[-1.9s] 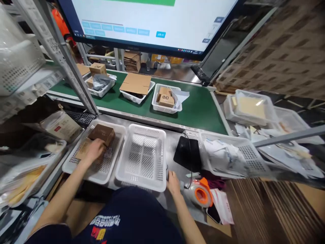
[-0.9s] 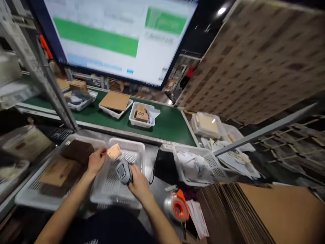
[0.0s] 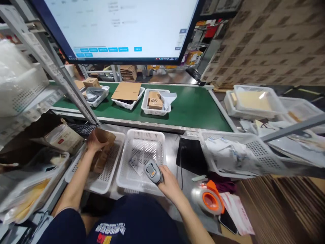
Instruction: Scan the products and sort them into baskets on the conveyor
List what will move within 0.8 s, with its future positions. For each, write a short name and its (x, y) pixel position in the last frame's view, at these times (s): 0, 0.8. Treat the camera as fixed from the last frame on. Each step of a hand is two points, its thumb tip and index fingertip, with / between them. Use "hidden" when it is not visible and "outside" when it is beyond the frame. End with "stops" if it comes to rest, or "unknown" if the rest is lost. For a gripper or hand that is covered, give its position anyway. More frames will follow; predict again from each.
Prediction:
grey handheld barcode scanner: (153, 172) (174, 168)
brown cardboard box: (104, 140) (146, 143)
left hand: (108, 143)/(94, 130) (144, 156)/(135, 139)
right hand: (159, 179)/(154, 171) (169, 174)/(169, 166)

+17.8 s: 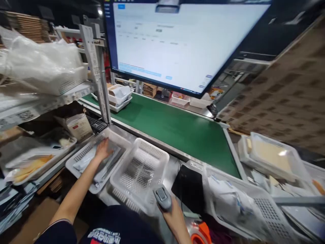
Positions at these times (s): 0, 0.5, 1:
grey handheld barcode scanner: (162, 198) (152, 202) (137, 187)
flat grey plastic-wrapped package: (97, 161) (101, 159) (105, 156)
right hand: (161, 203)/(161, 198) (148, 207)/(150, 200) (141, 198)/(138, 189)

